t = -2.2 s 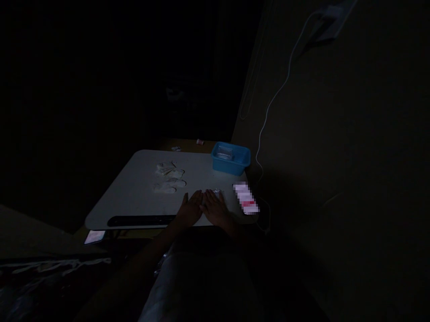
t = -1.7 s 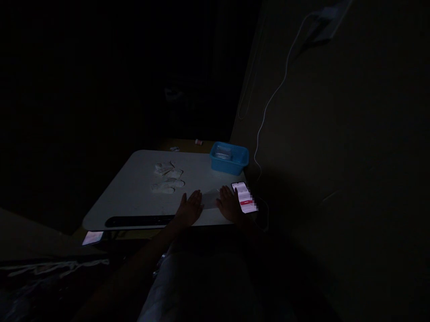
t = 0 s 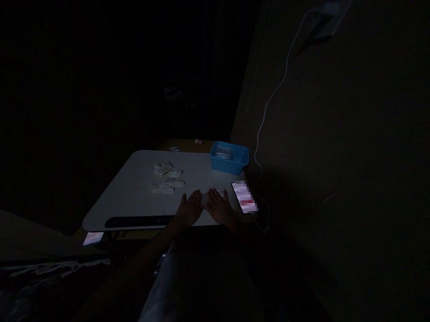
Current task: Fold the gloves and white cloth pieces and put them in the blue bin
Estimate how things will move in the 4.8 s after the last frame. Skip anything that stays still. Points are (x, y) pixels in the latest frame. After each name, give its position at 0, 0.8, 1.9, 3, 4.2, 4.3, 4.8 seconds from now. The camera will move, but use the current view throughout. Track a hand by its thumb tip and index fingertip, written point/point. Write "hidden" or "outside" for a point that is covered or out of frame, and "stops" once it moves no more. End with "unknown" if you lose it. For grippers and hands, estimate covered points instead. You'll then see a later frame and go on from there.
white cloth piece: (206, 199) (209, 198) (211, 209) (210, 209) (210, 206) (210, 205) (205, 207)
left hand: (201, 206)/(203, 195) (201, 205)/(201, 195) (205, 225)/(208, 222) (203, 214)/(205, 213) (208, 213)/(209, 199) (209, 214)/(208, 200) (211, 218)/(207, 201)
right hand: (206, 204)/(206, 194) (217, 208)/(215, 200) (221, 227)/(213, 215) (220, 213)/(215, 213) (214, 204)/(212, 203) (214, 204)/(212, 202) (206, 209)/(204, 198)

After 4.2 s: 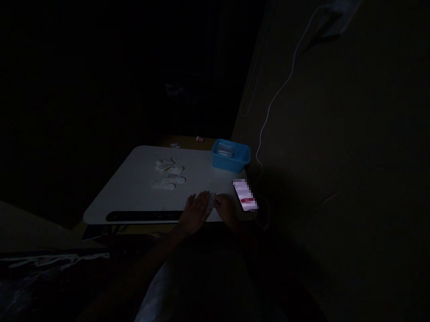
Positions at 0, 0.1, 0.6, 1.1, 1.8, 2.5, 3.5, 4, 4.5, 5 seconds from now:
left hand: (208, 210)/(209, 196) (210, 211)/(209, 197) (211, 215)/(208, 198) (211, 216)/(208, 198) (210, 217)/(208, 199) (212, 216)/(207, 198) (212, 215)/(206, 198) (207, 222)/(205, 202) (197, 201)/(200, 192) (208, 202)/(212, 189)
right hand: (215, 201)/(212, 200) (215, 201)/(212, 199) (207, 206)/(204, 195) (203, 208)/(203, 196) (202, 208)/(204, 196) (210, 205)/(212, 193) (214, 206)/(211, 195) (213, 212)/(206, 207) (217, 196)/(210, 193) (208, 199)/(208, 188)

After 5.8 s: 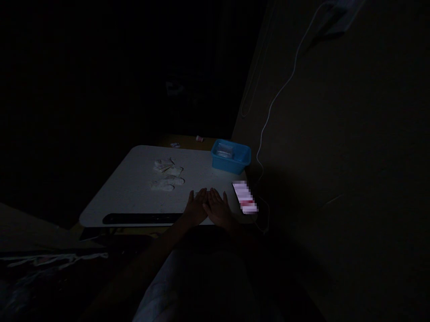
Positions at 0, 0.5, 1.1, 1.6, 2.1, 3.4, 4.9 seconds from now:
white cloth piece: hidden hidden (207, 198) (210, 197) (210, 198) (211, 193) (208, 187)
left hand: (208, 207)/(210, 194) (208, 207)/(209, 194) (203, 204)/(206, 191) (205, 204)/(207, 191) (204, 201)/(203, 187) (203, 194)/(207, 189) (182, 186)/(181, 181)
right hand: (204, 204)/(207, 192) (204, 204)/(206, 193) (205, 204)/(208, 192) (212, 196)/(207, 188) (212, 196)/(210, 196) (215, 194)/(213, 196) (214, 183)/(210, 183)

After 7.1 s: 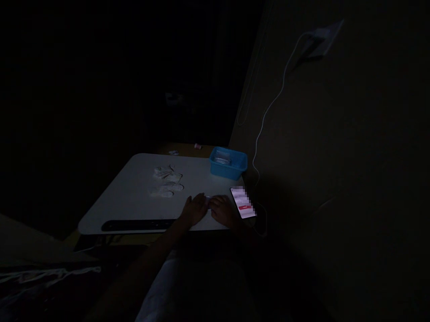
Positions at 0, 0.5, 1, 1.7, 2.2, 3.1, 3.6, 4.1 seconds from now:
white cloth piece: (208, 201) (209, 200) (210, 195) (212, 191) (208, 191) (199, 198) (203, 199) (207, 200)
left hand: (206, 204)/(208, 199) (207, 203)/(211, 198) (208, 193)/(208, 193) (211, 184)/(209, 186) (209, 186)/(208, 186) (202, 204)/(201, 199) (205, 205)/(204, 204) (207, 196)/(206, 195)
right hand: (212, 211)/(207, 206) (216, 200)/(210, 197) (217, 190)/(213, 192) (215, 182)/(218, 188) (216, 180)/(216, 186) (207, 193)/(206, 198) (212, 196)/(209, 194) (210, 201)/(210, 201)

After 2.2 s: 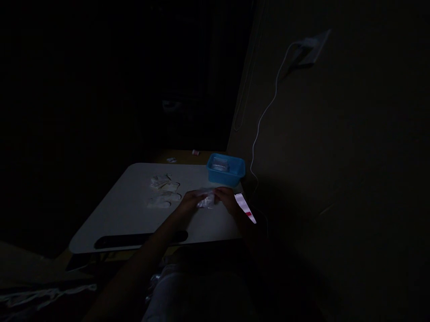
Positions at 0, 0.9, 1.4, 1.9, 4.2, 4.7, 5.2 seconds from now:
white cloth piece: (206, 199) (198, 208) (202, 209) (206, 209) (217, 166) stops
long white glove: (164, 200) (164, 200) (164, 200) (164, 200) (165, 198) (169, 200) (177, 214)
left hand: (207, 195)/(206, 196) (200, 214)/(199, 208) (204, 215)/(203, 214) (205, 206)/(204, 205) (159, 196)/(163, 192) (159, 207)/(164, 199) (165, 223)/(175, 217)
right hand: (214, 189)/(214, 195) (205, 203)/(204, 207) (210, 205)/(207, 204) (209, 211)/(208, 210) (207, 163)/(209, 159) (174, 201)/(173, 200) (186, 206)/(184, 202)

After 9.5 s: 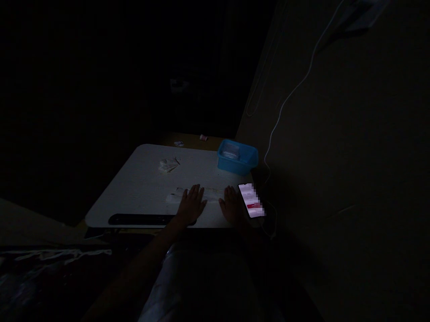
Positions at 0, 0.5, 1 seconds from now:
right hand: (221, 199)/(225, 188) (221, 199)/(226, 188) (205, 203)/(209, 190)

